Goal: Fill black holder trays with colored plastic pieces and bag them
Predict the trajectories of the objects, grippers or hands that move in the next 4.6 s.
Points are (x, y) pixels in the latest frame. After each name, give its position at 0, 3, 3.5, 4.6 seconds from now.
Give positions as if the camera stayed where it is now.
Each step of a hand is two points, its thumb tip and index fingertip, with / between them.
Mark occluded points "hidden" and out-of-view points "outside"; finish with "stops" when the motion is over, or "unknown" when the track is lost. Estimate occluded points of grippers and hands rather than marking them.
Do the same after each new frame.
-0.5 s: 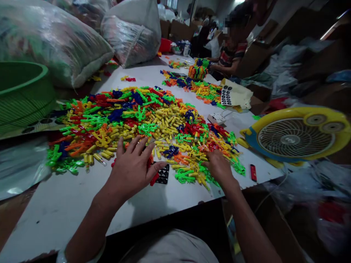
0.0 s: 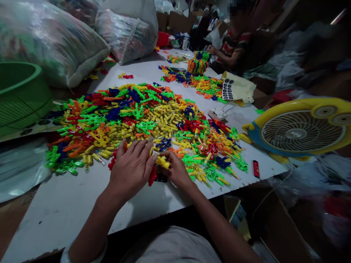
left hand: (156, 157)/(155, 142) (147, 148)/(149, 138) (147, 148)/(148, 138) (140, 155)/(143, 145)
right hand: (160, 167)/(160, 157) (172, 174)/(170, 163) (171, 162)/(169, 157) (164, 149)/(162, 150)

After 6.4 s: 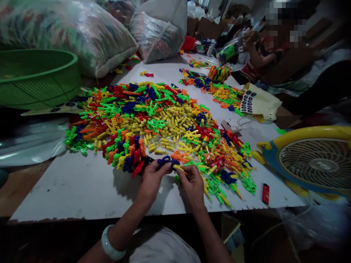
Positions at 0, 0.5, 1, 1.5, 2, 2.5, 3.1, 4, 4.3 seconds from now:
blue plastic figure pen: (169, 163) (166, 163) (169, 162) (157, 155) (155, 153) hidden hidden hidden hidden
green plastic figure pen: hidden hidden hidden hidden hidden hidden hidden (187, 143) (162, 146)
left hand: (172, 163)/(171, 162) (171, 165)/(170, 164) (163, 180)/(165, 172) (140, 161)/(146, 143) (143, 160)/(148, 141) (156, 150)/(159, 134) (154, 149)/(157, 132) (150, 149)/(154, 134) (150, 149)/(153, 133)
right hand: (179, 169)/(181, 171) (177, 170)/(180, 171) (177, 172)/(175, 168) (147, 164)/(153, 154) (145, 162)/(152, 153) unknown

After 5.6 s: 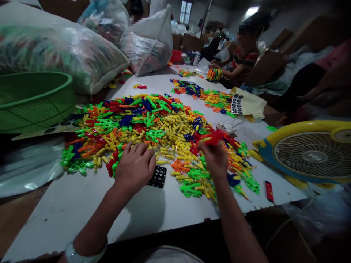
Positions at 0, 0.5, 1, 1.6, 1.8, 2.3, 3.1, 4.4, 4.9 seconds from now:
red plastic figure pen: (214, 138) (160, 173) (165, 175) (153, 185) (153, 185) (153, 185) hidden hidden hidden
orange plastic figure pen: (180, 167) (180, 167) (180, 167) (180, 167) (182, 166) (173, 163) hidden hidden hidden
green plastic figure pen: hidden hidden hidden hidden hidden hidden hidden (178, 176) (161, 158)
left hand: (156, 156)/(155, 154) (156, 157)/(156, 152) (159, 158)/(157, 153) (160, 166)/(156, 155) (162, 167)/(161, 153) (162, 165)/(161, 153) (158, 173)/(164, 162) (160, 167)/(164, 152) (160, 168)/(164, 151)
right hand: (201, 144)/(200, 145) (154, 184)/(155, 185) (156, 182)/(154, 181) (182, 174)/(176, 172) (194, 165)/(191, 169) (165, 175)/(166, 177) (172, 173)/(166, 170) (187, 177)/(186, 176) (156, 169)/(155, 167)

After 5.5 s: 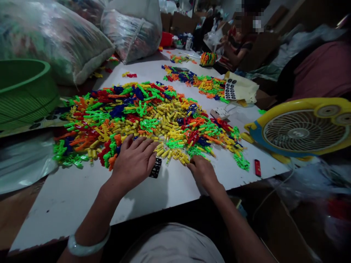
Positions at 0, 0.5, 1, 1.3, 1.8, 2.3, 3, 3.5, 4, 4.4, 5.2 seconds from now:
yellow plastic figure pen: (180, 156) (162, 157) hidden hidden hidden hidden hidden hidden hidden hidden hidden
green plastic figure pen: (196, 151) (196, 151) (196, 151) (184, 160) (175, 151) (168, 152) hidden hidden hidden hidden hidden
left hand: (157, 153)/(162, 143) (157, 153)/(161, 143) (160, 157)/(160, 143) (159, 158)/(161, 145) (160, 156)/(161, 144) (161, 156)/(161, 145) (164, 153)/(161, 143) (161, 156)/(162, 154) (160, 155)/(163, 152) (160, 154)/(162, 152) (160, 153)/(164, 142)
right hand: (192, 164)/(193, 166) (152, 172)/(156, 170) (186, 162)/(183, 160) (194, 166)/(193, 168) (161, 165)/(162, 164) (155, 163)/(155, 160) (154, 164)/(152, 160) (153, 166)/(151, 159) (186, 141)/(184, 144) (186, 138)/(184, 140) (164, 154)/(167, 153)

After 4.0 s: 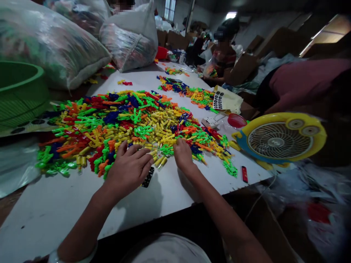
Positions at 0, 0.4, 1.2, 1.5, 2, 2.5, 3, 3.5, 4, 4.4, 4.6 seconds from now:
green plastic figure pen: (167, 150) (167, 150) (168, 150) (155, 156) (156, 155) hidden hidden hidden hidden hidden hidden
red plastic figure pen: hidden hidden (187, 148) (187, 148) (187, 148) (187, 148) (190, 147) (179, 155) (157, 175) hidden hidden
left hand: (153, 162)/(156, 159) (153, 162)/(155, 159) (152, 160)/(157, 150) (153, 160)/(158, 146) (152, 161)/(158, 145) (153, 160)/(158, 151) (152, 159)/(157, 151) (152, 160)/(158, 151) (152, 160)/(158, 150) (161, 170)/(158, 150) (160, 171)/(158, 150)
right hand: (178, 148)/(176, 151) (178, 146)/(177, 148) (157, 161)/(159, 161) (150, 166)/(148, 159) (150, 168)/(147, 163) (170, 159)/(165, 156) (185, 154)/(188, 156) (169, 165)/(170, 166) (149, 182)/(146, 180) (146, 180)/(140, 179) unknown

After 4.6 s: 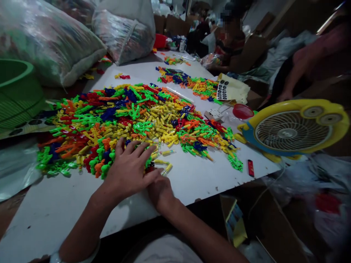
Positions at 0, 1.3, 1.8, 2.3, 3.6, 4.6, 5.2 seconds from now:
blue plastic figure pen: (200, 147) (179, 155) (156, 167) (156, 169) hidden hidden (149, 178)
green plastic figure pen: (188, 149) (188, 149) (188, 149) (188, 149) (189, 153) (158, 154) hidden
left hand: (160, 170)/(157, 148) (155, 163)/(157, 147) (159, 165)/(157, 145) (162, 160)/(159, 147) (156, 158)/(158, 149) (156, 158)/(159, 143) (153, 163)/(155, 157)

